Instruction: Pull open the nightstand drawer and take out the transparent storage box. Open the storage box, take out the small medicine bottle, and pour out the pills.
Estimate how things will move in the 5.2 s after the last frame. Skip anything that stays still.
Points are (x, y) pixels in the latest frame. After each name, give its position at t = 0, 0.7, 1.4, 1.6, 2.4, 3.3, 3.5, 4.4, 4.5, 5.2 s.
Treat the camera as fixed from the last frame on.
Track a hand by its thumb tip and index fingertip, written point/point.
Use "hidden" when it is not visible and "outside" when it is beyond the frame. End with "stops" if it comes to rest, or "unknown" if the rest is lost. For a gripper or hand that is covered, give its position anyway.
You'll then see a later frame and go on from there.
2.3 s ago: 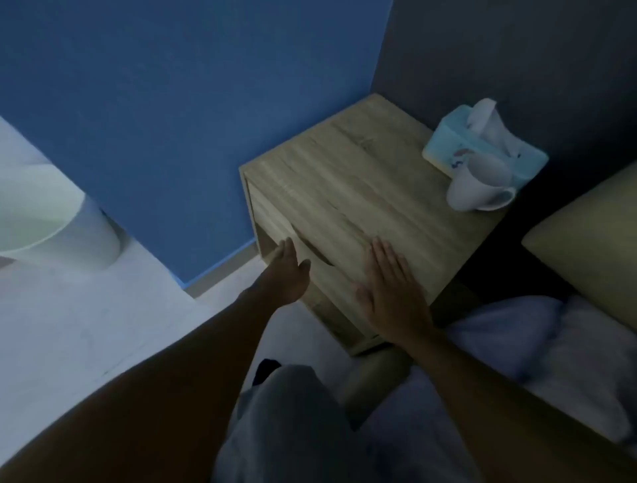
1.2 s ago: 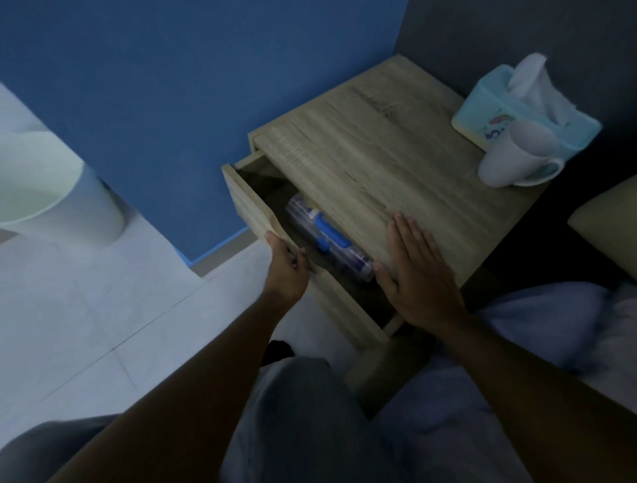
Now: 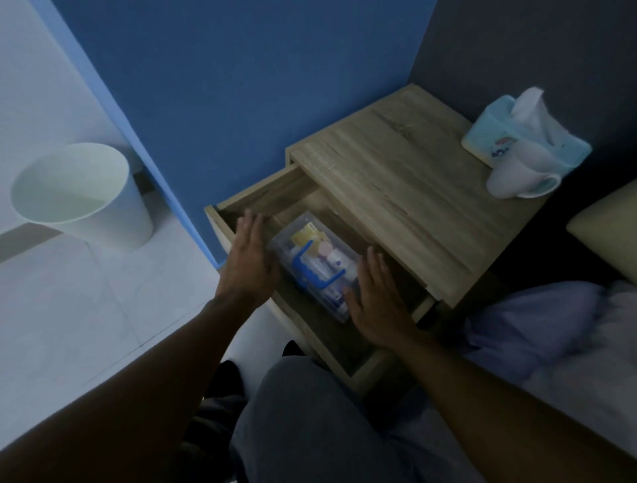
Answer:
clear storage box with blue handle: (318, 264) (321, 253) (376, 141) (378, 146) (369, 139) (381, 148) (376, 153) (381, 155) stops
round pink jar cap: (325, 249) (325, 249) (325, 249) (325, 249) (325, 249) (325, 249) (325, 249) (374, 134) (374, 135) (427, 88)
left hand: (275, 255)/(259, 210) (292, 222)/(277, 215) (334, 102)/(320, 102) (339, 109)/(323, 109) (341, 157)/(340, 158) (321, 167)/(335, 128) (321, 164)/(335, 127) (326, 161)/(333, 125) (326, 162)/(332, 125) (409, 89)/(426, 99)
right hand: (343, 285)/(360, 253) (354, 268)/(374, 263) (415, 152)/(429, 162) (417, 147)/(436, 159) (371, 194)/(408, 139) (470, 116)/(488, 101) (439, 152)/(479, 141) (369, 142)/(377, 124) (369, 144)/(377, 130) (422, 98)/(419, 81)

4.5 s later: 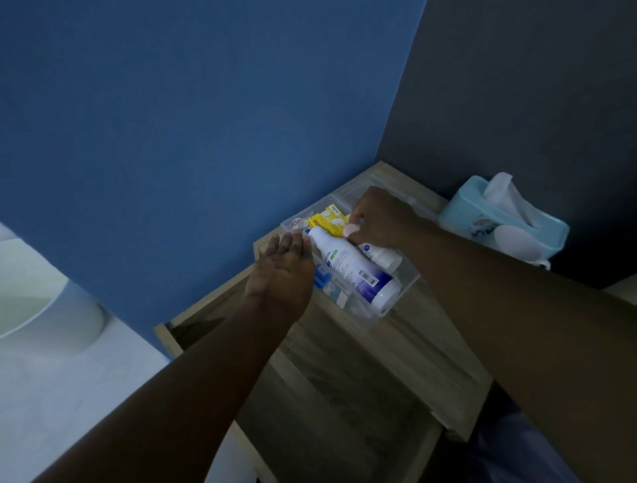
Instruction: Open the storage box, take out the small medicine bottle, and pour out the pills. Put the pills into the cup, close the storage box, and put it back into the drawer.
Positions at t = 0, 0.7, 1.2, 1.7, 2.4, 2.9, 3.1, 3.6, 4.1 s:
small clear pill jar: hidden (398, 231) (559, 243) (548, 264) (449, 299) (426, 336) stops
round pink jar cap: (351, 230) (412, 222) outside (613, 261) (550, 251) (456, 357) (457, 362) stops
white mug: (518, 244) (518, 244) (518, 244) (518, 244) (518, 244) (518, 244) (518, 244) (518, 244) (507, 256)
left hand: (300, 269)/(305, 227) (392, 219)/(413, 228) (533, 210)/(574, 238) (544, 235)/(547, 247) (466, 306)/(449, 283) (435, 341)/(430, 320) (437, 343)/(426, 320) (418, 373)/(407, 338) (416, 375)/(406, 341)
right hand: (347, 240)/(354, 224) (410, 230)/(403, 209) outside/(583, 125) outside/(546, 221) (536, 262)/(546, 244) (449, 365)/(455, 350) (454, 377)/(458, 349) (501, 346)/(496, 325) (494, 268)/(534, 232)

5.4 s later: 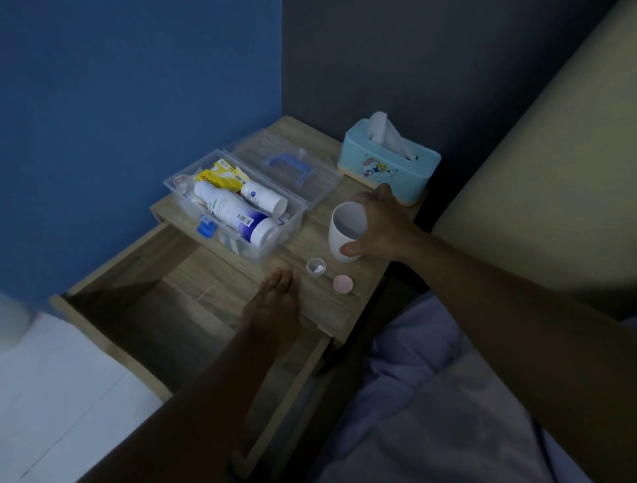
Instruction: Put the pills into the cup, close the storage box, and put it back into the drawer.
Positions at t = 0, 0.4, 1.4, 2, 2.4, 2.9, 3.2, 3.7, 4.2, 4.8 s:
clear storage box with blue handle: (236, 205) (236, 205) (229, 201) (205, 196) (211, 197) (209, 197) (203, 197) (201, 196) (203, 197) (180, 206)
left hand: (300, 297)/(296, 265) (239, 296)/(237, 257) (203, 250)/(194, 188) (185, 227)/(166, 164) (192, 237)/(185, 172) (218, 239)/(196, 221) (202, 222)/(186, 219) (198, 229)/(200, 210) (171, 204)/(152, 188) (138, 171)/(135, 181)
right hand: (341, 253)/(356, 197) (305, 221)/(311, 177) (305, 125)/(303, 129) (236, 231)/(238, 197) (244, 236)/(241, 209) (245, 237)/(243, 211) (245, 236)/(243, 210) (245, 234)/(242, 209) (263, 211)/(276, 184) (250, 192)/(269, 193)

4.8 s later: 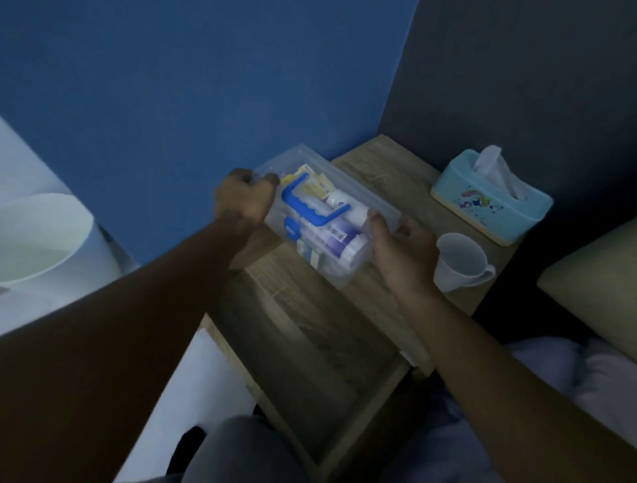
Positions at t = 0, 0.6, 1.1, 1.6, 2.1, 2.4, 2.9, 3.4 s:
wooden nightstand drawer: (294, 344) (294, 344) (294, 344) (294, 344) (276, 334) (287, 324) (310, 307) (322, 295)
clear storage box with blue handle: (323, 214) (283, 332) (288, 323) (275, 336) (275, 336) (275, 336) (275, 336) hidden
left hand: (273, 173)/(261, 179) (243, 276)/(231, 278) (264, 290)/(256, 286) (254, 319)/(248, 281) (239, 347)/(209, 310) (265, 330)/(232, 293) (305, 297)/(271, 269) (332, 278)/(295, 253)
right hand: (373, 209)/(383, 211) (334, 331)/(357, 315) (332, 336)/(348, 326) (337, 345)/(333, 334) (362, 321)/(356, 286) (363, 311)/(356, 288) (357, 312)/(351, 286) (354, 321)/(353, 285)

